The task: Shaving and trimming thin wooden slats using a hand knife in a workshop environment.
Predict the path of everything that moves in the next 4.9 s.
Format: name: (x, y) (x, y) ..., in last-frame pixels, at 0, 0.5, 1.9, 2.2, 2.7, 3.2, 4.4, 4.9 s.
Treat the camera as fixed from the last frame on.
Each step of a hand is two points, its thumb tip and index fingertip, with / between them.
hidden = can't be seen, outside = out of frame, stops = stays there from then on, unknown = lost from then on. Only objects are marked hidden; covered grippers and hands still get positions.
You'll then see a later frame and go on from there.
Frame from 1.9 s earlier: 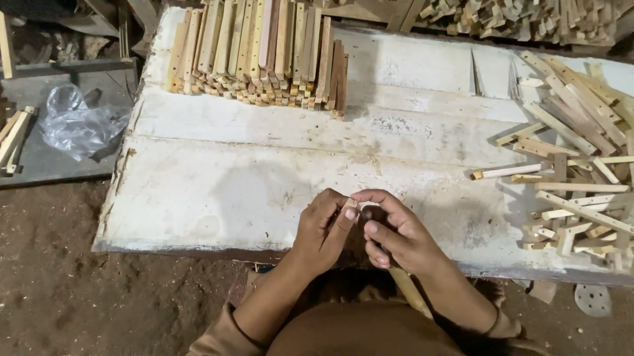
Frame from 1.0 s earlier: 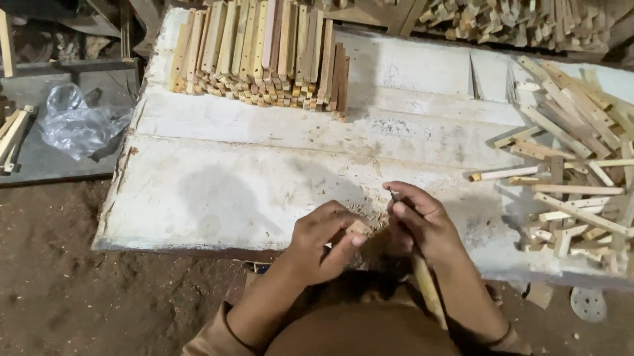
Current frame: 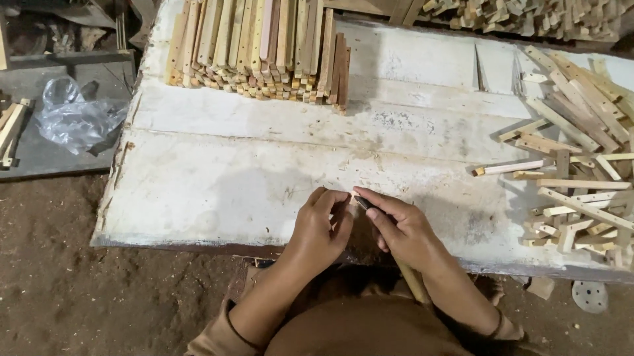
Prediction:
long-handled knife: (404, 265) (402, 259) (344, 91) (428, 159) (531, 294) (521, 286) (419, 291) (430, 285)
tan wooden slat: (350, 205) (349, 206) (288, 22) (282, 29) stops
pale pink wooden slat: (513, 167) (513, 167) (513, 167) (513, 167) (551, 162) (505, 203) (388, 234) (388, 236)
left hand: (351, 207)/(349, 199) (347, 212)/(347, 206) (309, 70)/(287, 54) (362, 135)/(347, 141) (521, 172)/(521, 168) (447, 215)/(440, 209) (371, 230)/(371, 215) (375, 232)/(378, 219)
right hand: (371, 208)/(357, 187) (371, 201)/(359, 188) (305, 7)/outside (370, 58)/(374, 19) (546, 224)/(534, 197) (525, 209)/(526, 184) (388, 237)/(374, 213) (413, 227)/(395, 197)

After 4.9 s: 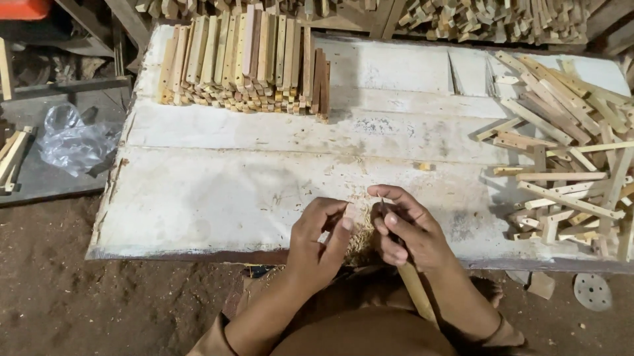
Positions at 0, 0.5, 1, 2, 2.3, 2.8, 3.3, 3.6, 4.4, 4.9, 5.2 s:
long-handled knife: (407, 272) (388, 281) (390, 277) (380, 273) (380, 268) (403, 255) (380, 270) (389, 261) (406, 255) (387, 262) (384, 262)
pale pink wooden slat: (349, 216) (338, 218) (334, 222) (326, 213) (322, 211) (327, 216) (322, 204) (337, 219) (335, 236) (338, 197) (335, 197)
left hand: (348, 221)/(351, 210) (345, 224)/(339, 219) (344, 222)/(336, 219) (336, 221)/(330, 219) (337, 217)/(331, 216) (338, 224)/(339, 221) (330, 208)/(333, 213) (347, 222)/(350, 224) (329, 224)/(343, 221) (342, 205)/(340, 185) (335, 207)/(334, 185)
right hand: (388, 218)/(370, 191) (357, 235)/(345, 208) (359, 233)/(347, 218) (350, 231)/(337, 211) (351, 224)/(339, 209) (382, 196)/(372, 180) (351, 229)/(338, 205) (359, 212)/(347, 198) (374, 207)/(370, 185) (360, 218)/(348, 195) (354, 218)/(345, 196)

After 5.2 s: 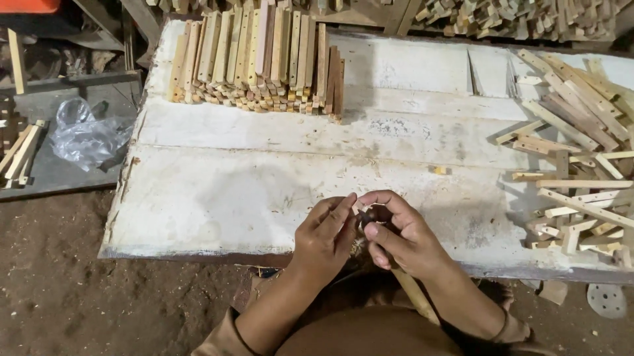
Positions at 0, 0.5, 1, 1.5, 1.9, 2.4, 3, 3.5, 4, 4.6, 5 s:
long-handled knife: (401, 274) (410, 273) (396, 280) (405, 273) (393, 281) (405, 266) (393, 280) (395, 277) (408, 274) (389, 190) (327, 90)
pale pink wooden slat: (357, 212) (345, 212) (346, 219) (350, 215) (345, 217) (349, 226) (345, 219) (346, 222) (326, 240) (336, 153) (290, 42)
left hand: (352, 216)/(352, 194) (347, 214)/(356, 201) (353, 223)/(346, 220) (341, 217)/(355, 214) (343, 221)/(339, 220) (344, 227)/(349, 231) (342, 218)/(344, 225) (346, 219)/(343, 229) (325, 226)/(341, 218) (322, 203)/(313, 188) (290, 82)/(283, 79)
right hand: (371, 228)/(361, 203) (387, 220)/(372, 195) (364, 233)/(350, 212) (378, 219)/(366, 197) (361, 236)/(348, 210) (383, 212)/(372, 195) (360, 234)/(345, 213) (364, 230)/(348, 213) (377, 233)/(361, 208) (340, 119)/(351, 84) (283, 19)/outside

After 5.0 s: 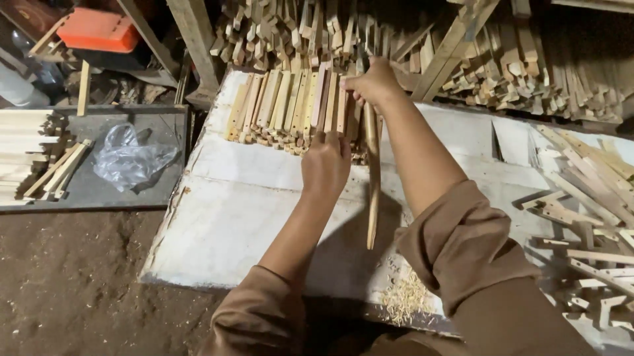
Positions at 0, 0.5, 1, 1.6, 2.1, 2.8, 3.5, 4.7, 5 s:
long-handled knife: (372, 148) (462, 219) outside (552, 338) (473, 335) outside (450, 337) (438, 349) (451, 341)
pale yellow wooden slat: (543, 200) (543, 200) (554, 196) (533, 289) (431, 294) (413, 296) (404, 291) (402, 291) (410, 301)
left hand: (343, 139)/(336, 136) (412, 174)/(396, 170) (537, 208)/(538, 196) (475, 305)/(487, 294) (412, 298)/(421, 275) (394, 287)/(394, 274) (388, 288)/(392, 279) (391, 286)/(391, 291) (385, 288)/(398, 297)
right hand: (344, 88)/(372, 59) (430, 135)/(433, 111) (574, 301)/(538, 273) (539, 267)/(536, 238) (454, 284)/(431, 252) (415, 302)/(399, 273) (427, 277)/(412, 257) (405, 295)/(388, 277) (426, 282)/(409, 259)

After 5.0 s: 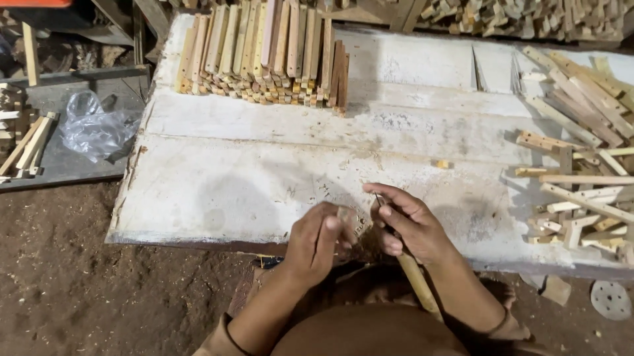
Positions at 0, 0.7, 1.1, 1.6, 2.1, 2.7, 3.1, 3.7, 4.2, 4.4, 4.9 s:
long-handled knife: (408, 263) (391, 273) (400, 270) (391, 273) (409, 259) (413, 258) (416, 258) (402, 269) (410, 264) (401, 276) (397, 276)
pale yellow wooden slat: (347, 220) (342, 215) (335, 210) (340, 215) (329, 239) (340, 256) (344, 219) (359, 214) (352, 214) (345, 210) (351, 215)
left hand: (333, 215)/(352, 225) (340, 216)/(345, 227) (326, 210)/(337, 208) (341, 211)/(343, 220) (320, 214)/(347, 215) (325, 224)/(345, 225) (355, 220)/(352, 200) (355, 220)/(356, 203) (345, 219)/(358, 210) (346, 216)/(348, 213) (351, 219)/(348, 222)
right hand: (385, 210)/(368, 190) (359, 226)/(343, 209) (370, 220)/(355, 199) (361, 230)/(347, 211) (386, 205)/(375, 186) (379, 225)/(376, 200) (395, 204)/(380, 187) (375, 221)/(365, 206) (383, 213)/(368, 195) (371, 232)/(357, 207) (366, 232)/(352, 211)

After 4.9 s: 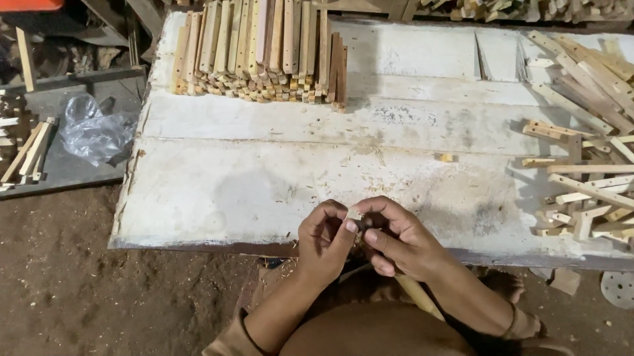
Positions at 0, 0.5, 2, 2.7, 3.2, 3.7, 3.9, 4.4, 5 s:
long-handled knife: (402, 278) (402, 271) (403, 272) (400, 268) (397, 274) (407, 267) (409, 244) (379, 115) (439, 139)
pale yellow wooden slat: (353, 216) (350, 215) (339, 208) (344, 213) (343, 219) (350, 220) (352, 205) (318, 41) (318, 32)
left hand: (354, 220)/(350, 223) (350, 215)/(351, 221) (330, 208)/(350, 205) (341, 210)/(352, 216) (336, 217)/(347, 221) (345, 223)/(358, 210) (352, 220)/(350, 193) (333, 97)/(320, 85) (370, 82)/(353, 65)
right hand: (369, 233)/(354, 211) (371, 224)/(355, 210) (371, 223)/(357, 200) (365, 219)/(350, 205) (364, 230)/(350, 210) (368, 227)/(365, 180) (362, 197)/(361, 155) (329, 20)/outside (383, 34)/(392, 1)

